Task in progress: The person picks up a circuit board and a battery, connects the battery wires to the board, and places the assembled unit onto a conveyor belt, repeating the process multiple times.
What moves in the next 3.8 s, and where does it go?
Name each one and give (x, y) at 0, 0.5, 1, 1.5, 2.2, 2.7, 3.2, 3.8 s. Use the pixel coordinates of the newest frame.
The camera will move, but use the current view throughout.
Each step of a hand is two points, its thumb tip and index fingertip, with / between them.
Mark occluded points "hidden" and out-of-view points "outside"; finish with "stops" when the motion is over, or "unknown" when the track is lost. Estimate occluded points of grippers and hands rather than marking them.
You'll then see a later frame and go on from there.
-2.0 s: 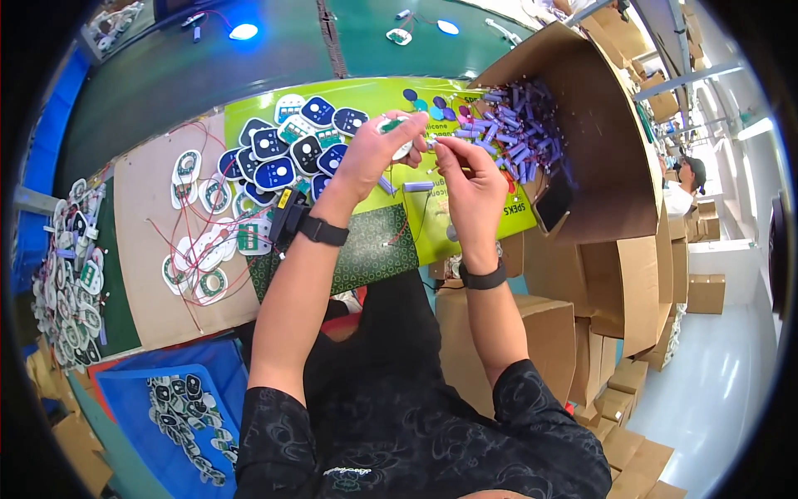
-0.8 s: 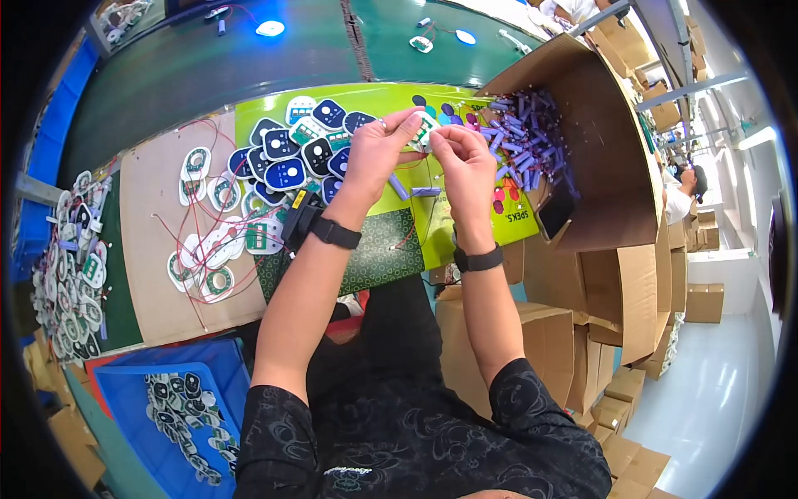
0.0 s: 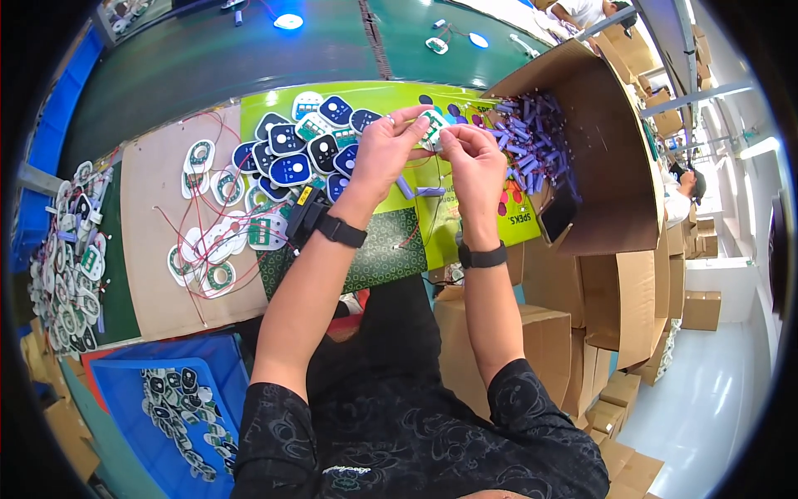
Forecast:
white oval circuit board: (430, 128) (429, 126) (430, 125) (430, 129) (518, 126) outside (371, 27) (371, 27)
purple battery with wires: (404, 187) (404, 186) (404, 185) (407, 189) (466, 172) (399, 6) (406, 32) (406, 32)
white LED module with red wires: (463, 226) (463, 226) (463, 226) (463, 226) (493, 221) (405, 41) (426, 42) (426, 42)
left hand: (426, 118)/(431, 110) (426, 117)/(429, 108) (425, 118)/(428, 108) (429, 121)/(429, 109) (501, 117)/(482, 97) outside (421, 83)/(415, 77) (416, 146)/(409, 116)
right hand: (446, 132)/(446, 131) (440, 133)/(444, 129) (441, 130)/(444, 128) (448, 132)/(447, 127) (518, 187)/(500, 187) (507, 193)/(491, 198) stops

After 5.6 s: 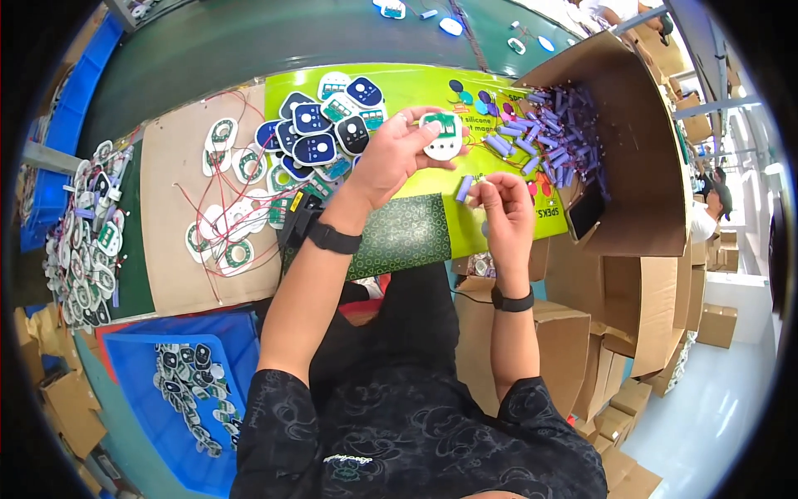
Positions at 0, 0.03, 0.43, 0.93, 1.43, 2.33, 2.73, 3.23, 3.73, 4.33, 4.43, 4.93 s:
white oval circuit board: (440, 135) (440, 139) (442, 151) (447, 145) (450, 147) (447, 170) (454, 149) stops
purple battery with wires: (464, 188) (464, 188) (466, 186) (447, 182) (456, 182) (462, 188) (457, 186) stops
left hand: (431, 121)/(447, 114) (433, 124)/(448, 117) (455, 146)/(457, 138) (446, 139)/(447, 123) (447, 138)/(448, 126) (460, 153)/(459, 156) (449, 140)/(461, 126) (447, 143)/(452, 127) stops
right hand: (478, 189)/(479, 184) (487, 185)/(486, 179) (488, 181)/(488, 175) (451, 182)/(452, 176) (477, 162)/(478, 158) (472, 163)/(476, 157) (470, 164)/(473, 157) (462, 167)/(465, 158) (464, 166)/(463, 158) (463, 160)/(464, 153) (459, 160)/(459, 153) (465, 162)/(467, 151)

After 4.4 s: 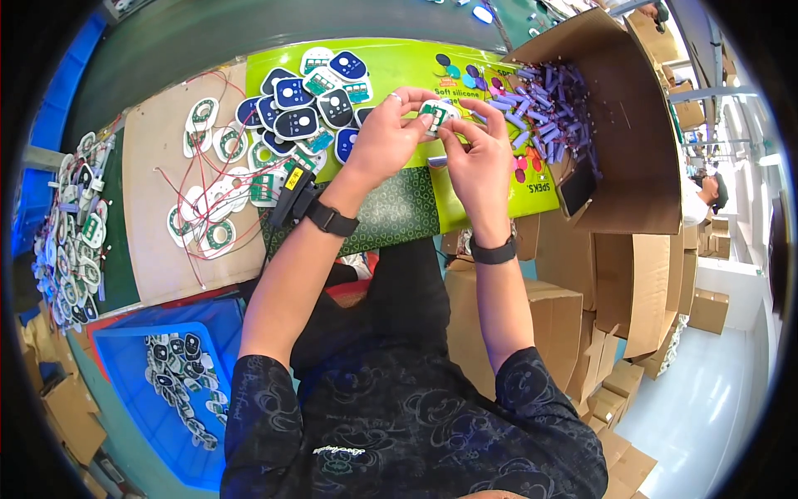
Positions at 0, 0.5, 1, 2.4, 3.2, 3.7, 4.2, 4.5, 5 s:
white oval circuit board: (438, 117) (439, 119) (449, 121) (410, 115) (369, 73) (394, 93) (403, 103) (437, 108) (433, 114)
purple battery with wires: (440, 161) (441, 160) hidden (431, 163) (406, 122) (410, 130) (399, 134) hidden hidden
white LED module with red wires: (202, 114) (202, 114) (202, 114) (488, 175) (501, 180) (523, 186) stops
left hand: (432, 114)/(434, 100) (435, 118)/(439, 100) (444, 117)/(450, 98) (400, 116)/(400, 88) (359, 74)/(352, 56) (382, 90)/(384, 70) (392, 105)/(404, 97) (434, 107)/(440, 107) (434, 114)/(433, 112)
right hand: (446, 131)/(447, 124) (453, 133)/(454, 121) (222, 141)/(202, 132) (467, 167)/(488, 161) (490, 175)/(515, 163) (427, 183)/(426, 175) (442, 124)/(447, 115) (458, 125)/(460, 117) (455, 127)/(462, 121)

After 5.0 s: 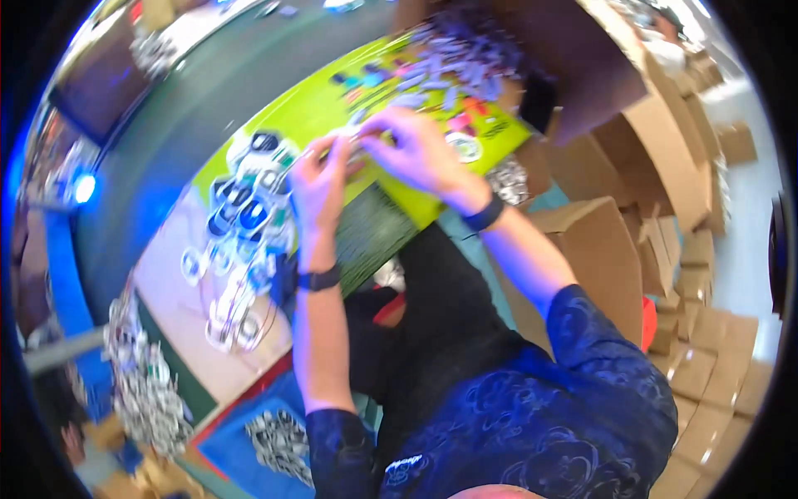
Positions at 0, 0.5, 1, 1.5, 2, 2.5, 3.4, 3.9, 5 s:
white oval circuit board: (342, 143) (345, 150) (349, 153) (355, 141) hidden hidden (350, 145) (349, 146) (289, 11)
white LED module with red wires: (463, 147) (463, 147) (463, 147) (463, 147) (463, 147) (463, 147) (463, 147) (463, 147) (375, 115)
left hand: (343, 142)/(344, 138) (336, 142)/(342, 140) (342, 149)/(347, 144) (349, 141)/(354, 131) (352, 142)/(351, 144) (365, 131)/(370, 132) (347, 147)/(343, 122) (347, 148)/(340, 126) (280, 4)/outside
right hand: (363, 142)/(366, 133) (354, 150)/(357, 142) (361, 147)/(362, 139) (372, 137)/(374, 131) (377, 134)/(375, 132) (388, 129)/(387, 126) (365, 137)/(363, 132) (362, 136)/(360, 131) (480, 114)/(460, 128)

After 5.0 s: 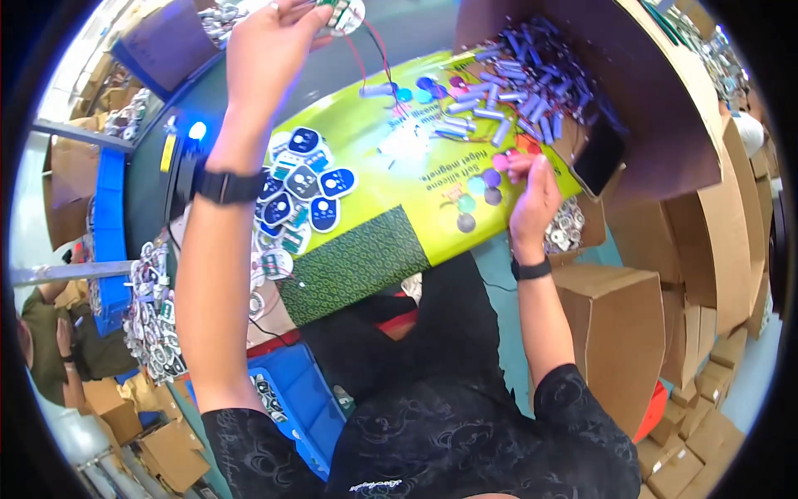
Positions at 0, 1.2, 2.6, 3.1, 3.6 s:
white oval circuit board: (340, 12) (263, 67) stops
purple battery with wires: (377, 90) (290, 51) stops
white LED module with red wires: (405, 146) (343, 34) stops
purple battery with wires: hidden (386, 143) (409, 182) (414, 180) (407, 187)
left hand: (326, 6)/outside (384, 147)/(377, 140) (404, 188)/(407, 173) (403, 183)/(410, 177) (399, 169)/(412, 176)
right hand: (539, 160)/(514, 170) (499, 172)/(489, 185) (447, 184)/(441, 154) (413, 189)/(411, 168) (420, 187)/(417, 162)

